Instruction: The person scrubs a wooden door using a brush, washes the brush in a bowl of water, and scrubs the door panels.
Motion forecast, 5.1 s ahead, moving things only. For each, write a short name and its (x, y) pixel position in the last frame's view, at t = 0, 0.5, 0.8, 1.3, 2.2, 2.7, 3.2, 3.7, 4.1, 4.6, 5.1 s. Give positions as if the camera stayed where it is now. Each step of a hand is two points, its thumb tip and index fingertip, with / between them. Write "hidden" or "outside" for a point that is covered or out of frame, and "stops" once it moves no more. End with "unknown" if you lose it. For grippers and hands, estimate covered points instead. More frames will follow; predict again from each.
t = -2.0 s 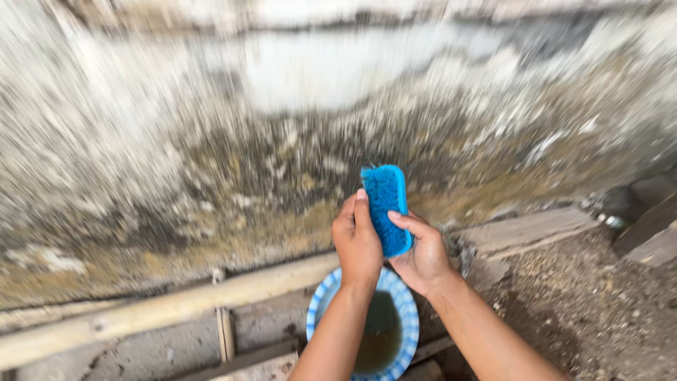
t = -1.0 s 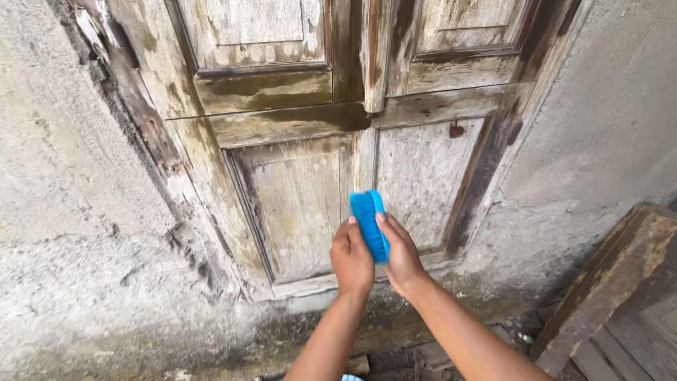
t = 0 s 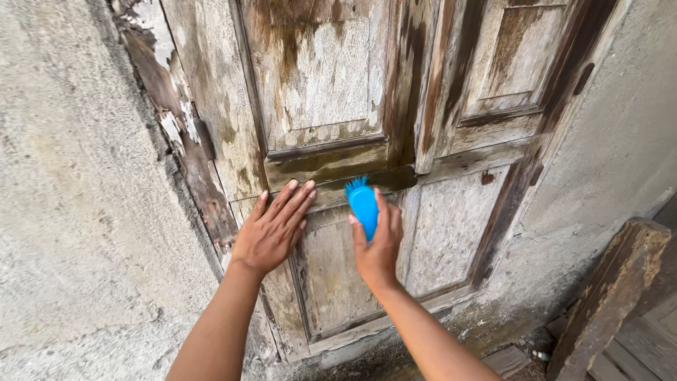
blue scrub brush: (363, 208) (359, 217) (375, 224) (390, 221) (392, 229) (371, 216) (405, 211) (382, 218) (385, 220) (395, 211) (399, 229)
right hand: (353, 218)/(377, 191) (357, 234)/(362, 208) (366, 232)/(385, 207) (380, 233)/(390, 204) (382, 234)/(405, 212) (357, 215)/(382, 195) (397, 220)/(403, 194) (372, 228)/(383, 200) (375, 231)/(392, 205) (386, 225)/(405, 200) (390, 238)/(406, 217)

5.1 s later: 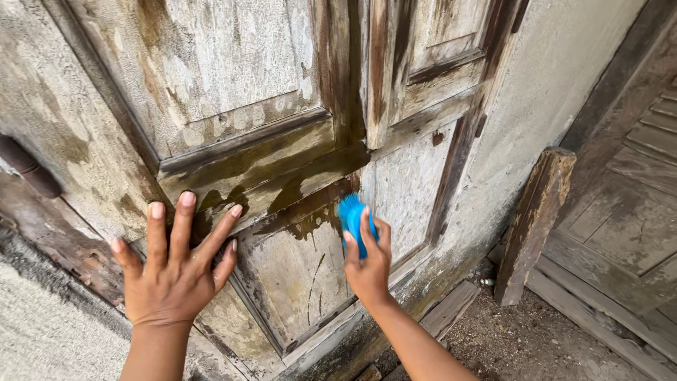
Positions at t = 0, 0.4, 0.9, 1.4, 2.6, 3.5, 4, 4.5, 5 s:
blue scrub brush: (358, 225) (361, 257) (355, 246) (355, 233) (355, 256) (359, 281) (354, 270) (372, 302) (371, 259)
left hand: (235, 248)/(235, 206) (232, 248)/(232, 207) (234, 256)/(229, 211) (233, 254)/(230, 210) (297, 237)/(299, 199) stops
right hand: (349, 237)/(363, 211) (355, 267)/(364, 239) (344, 255)/(356, 231) (345, 239)/(359, 214) (349, 266)/(357, 241) (352, 289)/(361, 267) (347, 279)/(359, 258) (368, 309)/(376, 285) (364, 267)/(380, 245)

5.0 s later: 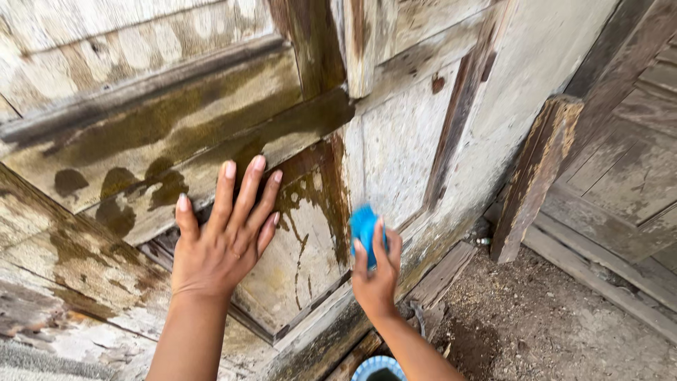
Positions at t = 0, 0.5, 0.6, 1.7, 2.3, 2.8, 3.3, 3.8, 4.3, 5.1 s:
blue scrub brush: (367, 236) (362, 196) (361, 170) (389, 138) (378, 160) (333, 202) (299, 249) (242, 245) (246, 286) (248, 334)
left hand: (272, 220)/(276, 170) (272, 222)/(274, 176) (270, 222)/(273, 177) (271, 232)/(274, 187) (272, 229)/(275, 185) (267, 222)/(268, 179) (299, 292)/(309, 248) (243, 277)/(231, 240) (243, 322)/(231, 284) outside/(223, 345)
right hand: (359, 245)/(377, 219) (354, 208)/(364, 177) (352, 182)/(364, 146) (376, 157)/(388, 125) (361, 177)/(376, 149) (326, 221)/(332, 189) (300, 277)/(294, 255) (253, 274)/(239, 250) (276, 300)/(250, 293) (273, 355)/(254, 353)

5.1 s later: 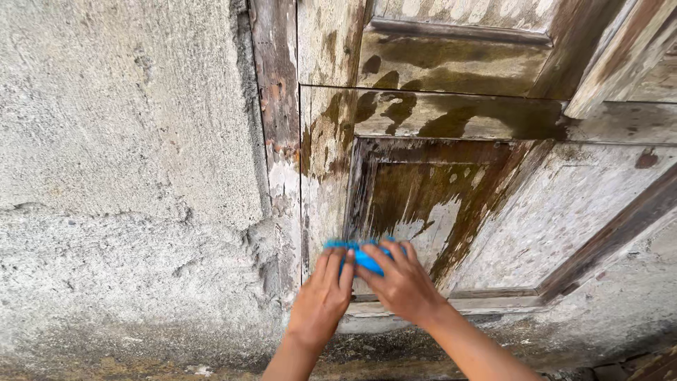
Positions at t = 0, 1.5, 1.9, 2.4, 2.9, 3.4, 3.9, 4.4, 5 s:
blue scrub brush: (362, 256) (389, 211) (402, 220) (410, 268) (439, 221) (420, 270) (411, 267) (390, 233) (373, 276)
left hand: (337, 283)/(346, 249) (372, 237)/(379, 208) (387, 241)/(392, 217) (395, 285)/(397, 259) (426, 239)/(431, 218) (405, 287)/(410, 261) (395, 283)/(401, 263) (380, 257)/(382, 234) (359, 296)/(363, 271)
right hand: (367, 284)/(356, 272) (395, 238)/(390, 224) (400, 244)/(397, 233) (412, 291)/(406, 281) (435, 245)/(435, 231) (421, 289)/(419, 277) (410, 287)/(407, 278) (394, 256)/(388, 248) (379, 292)/(372, 285)

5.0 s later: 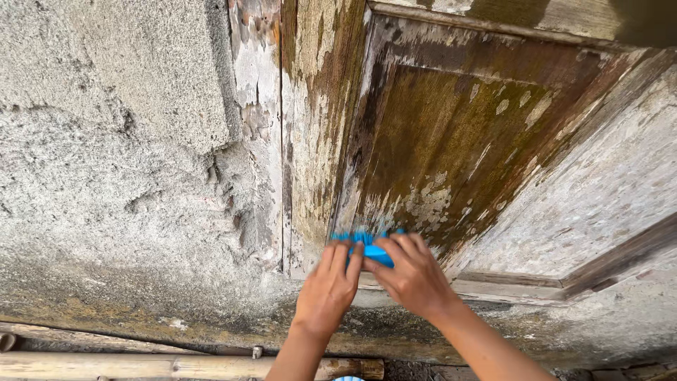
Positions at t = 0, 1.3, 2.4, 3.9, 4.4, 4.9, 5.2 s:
blue scrub brush: (367, 248) (363, 245) (314, 276) (357, 267) (390, 268) (471, 292) (442, 246)
left hand: (346, 269)/(355, 240) (341, 266)/(347, 238) (301, 295)/(304, 271) (334, 285)/(345, 261) (374, 285)/(382, 261) (453, 303)/(466, 283) (425, 266)/(438, 246)
right hand: (371, 268)/(364, 257) (362, 266)/(356, 256) (321, 298)/(312, 286) (357, 290)/(350, 279) (392, 289)/(387, 278) (469, 316)/(469, 300) (438, 271)/(441, 259)

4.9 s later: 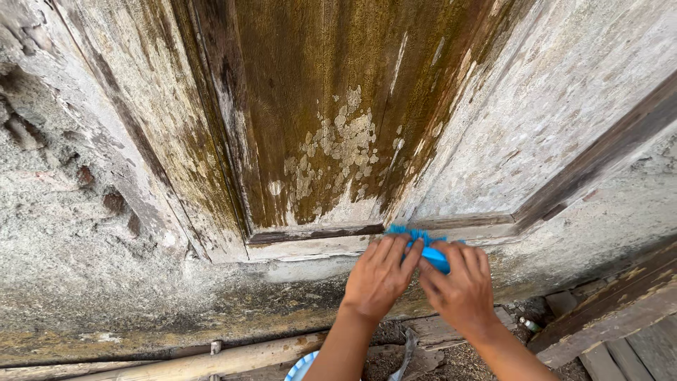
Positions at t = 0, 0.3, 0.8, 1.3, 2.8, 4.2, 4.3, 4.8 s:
blue scrub brush: (421, 249) (381, 203) (365, 224) (368, 247) (344, 238) (404, 240) (376, 237) (283, 246)
left hand: (402, 264)/(414, 240) (364, 229)/(374, 203) (343, 248)/(350, 220) (344, 265)/(356, 235) (324, 262)/(325, 240) (380, 258)/(383, 235) (355, 255)/(359, 230) (253, 272)/(253, 241)
right hand: (422, 275)/(420, 258) (382, 232)/(382, 218) (365, 249)/(360, 233) (368, 269)/(367, 249) (359, 254)/(331, 249) (400, 265)/(396, 249) (372, 259)/(368, 244) (288, 264)/(269, 259)

